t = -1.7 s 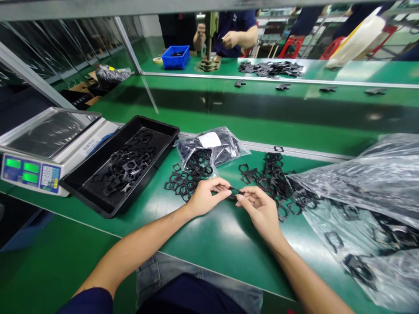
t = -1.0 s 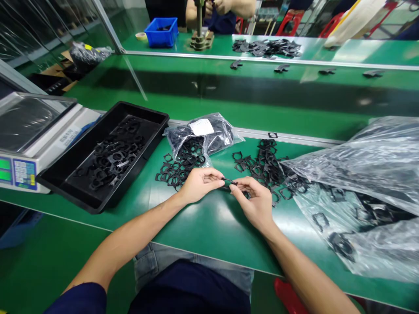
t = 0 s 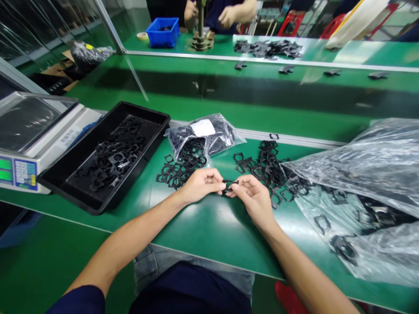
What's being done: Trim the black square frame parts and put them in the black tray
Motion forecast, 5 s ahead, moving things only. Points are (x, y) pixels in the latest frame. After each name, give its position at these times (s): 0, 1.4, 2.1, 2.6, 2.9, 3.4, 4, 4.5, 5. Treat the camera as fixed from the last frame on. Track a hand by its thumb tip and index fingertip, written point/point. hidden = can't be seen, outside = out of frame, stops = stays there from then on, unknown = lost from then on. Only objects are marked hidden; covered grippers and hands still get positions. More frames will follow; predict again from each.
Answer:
black square frame part: (228, 187) (228, 185) (228, 185) (228, 187) (227, 185) (228, 190) (228, 196) (226, 191) (228, 188)
left hand: (230, 187)/(222, 186) (230, 185)/(223, 179) (229, 184)/(225, 181) (228, 186)/(226, 183) (228, 184)/(225, 180) (228, 191)/(226, 187) (227, 197)/(225, 194) (229, 189)/(225, 186) (229, 190)/(225, 185)
right hand: (232, 184)/(236, 186) (229, 186)/(228, 188) (230, 186)/(227, 191) (231, 187)/(227, 192) (231, 186)/(229, 190) (231, 186)/(231, 191) (229, 193)/(230, 195) (227, 190)/(229, 191) (230, 186)/(233, 187)

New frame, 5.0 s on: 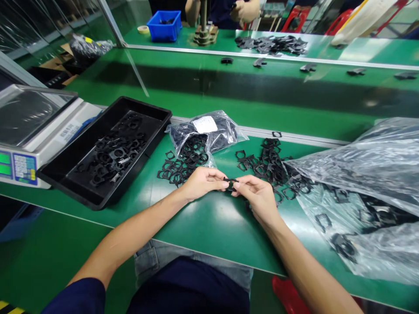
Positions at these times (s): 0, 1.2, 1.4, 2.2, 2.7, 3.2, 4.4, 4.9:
black square frame part: (230, 185) (228, 183) (226, 185) (225, 178) (109, 148) hidden hidden hidden
left hand: (231, 187)/(227, 182) (230, 183)/(224, 177) (229, 185)/(222, 179) (222, 176)/(224, 174) (109, 149)/(111, 144) (189, 179)/(194, 175) (228, 180)/(228, 179) (231, 186)/(228, 186)
right hand: (232, 183)/(235, 184) (232, 186)/(234, 182) (229, 191)/(231, 181) (239, 178)/(237, 170) (240, 178)/(234, 177) (235, 180)/(227, 174) (241, 175)/(235, 177) (232, 183)/(232, 177)

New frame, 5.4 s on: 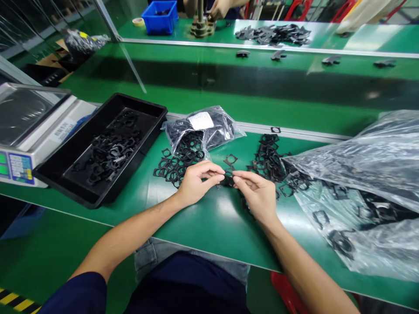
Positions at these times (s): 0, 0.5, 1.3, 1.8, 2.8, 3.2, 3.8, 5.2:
right hand: (232, 176)/(231, 172) (228, 181)/(227, 175) (227, 181)/(227, 176) (231, 180)/(230, 181) (232, 177)/(236, 180) (230, 182)/(233, 179) (228, 180)/(234, 181) (231, 176)/(233, 176)

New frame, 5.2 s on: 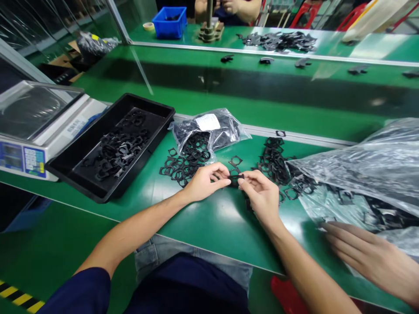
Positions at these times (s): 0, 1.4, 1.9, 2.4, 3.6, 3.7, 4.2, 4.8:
right hand: (237, 177)/(238, 177) (232, 183)/(230, 185) (230, 183)/(228, 187) (233, 180)/(231, 184) (235, 178)/(234, 180) stops

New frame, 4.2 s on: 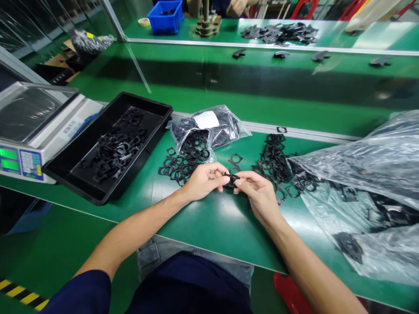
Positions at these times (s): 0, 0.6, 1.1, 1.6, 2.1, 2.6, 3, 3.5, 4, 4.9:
black square frame part: (232, 181) (233, 180) (231, 179) (215, 159) hidden hidden hidden hidden hidden hidden
black square frame part: hidden hidden hidden hidden hidden (198, 180) (219, 164) (221, 170) (228, 178) (222, 170)
thin black square frame part: hidden hidden hidden (222, 186) (222, 186) (218, 194) (213, 196) (219, 190) (225, 183) (230, 175)
left hand: (233, 178)/(228, 176) (231, 181)/(230, 178) (231, 177)/(228, 175) (210, 156)/(210, 153) (150, 153)/(153, 149) (199, 182)/(197, 182) (222, 163)/(220, 165) (222, 169)/(221, 170) (232, 179)/(227, 178) (220, 165)/(223, 165)
right hand: (234, 178)/(234, 176) (235, 179)/(234, 177) (235, 176)/(235, 174) (227, 182)/(223, 172) (223, 185)/(222, 175) (219, 190)/(218, 190) (213, 199)/(207, 184) (218, 188)/(217, 192) (235, 174)/(233, 182) (232, 177)/(232, 170)

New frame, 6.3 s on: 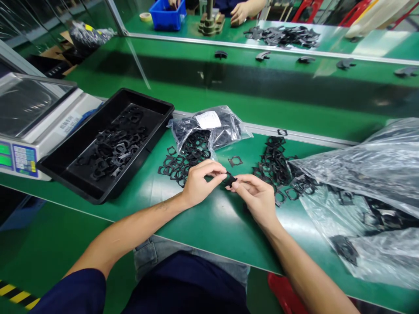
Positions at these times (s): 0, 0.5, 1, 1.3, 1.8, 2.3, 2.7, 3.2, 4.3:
left hand: (227, 173)/(226, 173) (229, 177)/(226, 175) (229, 176)/(226, 176) (229, 175)/(226, 174) (226, 175)/(232, 175) (229, 177)/(229, 176) (230, 178)/(227, 180) (231, 177)/(227, 175) (232, 185)/(229, 180)
right hand: (231, 182)/(232, 179) (233, 181)/(234, 181) (234, 182)/(234, 180) (234, 181)/(235, 180) (237, 177)/(239, 183) (237, 182)/(239, 178) stops

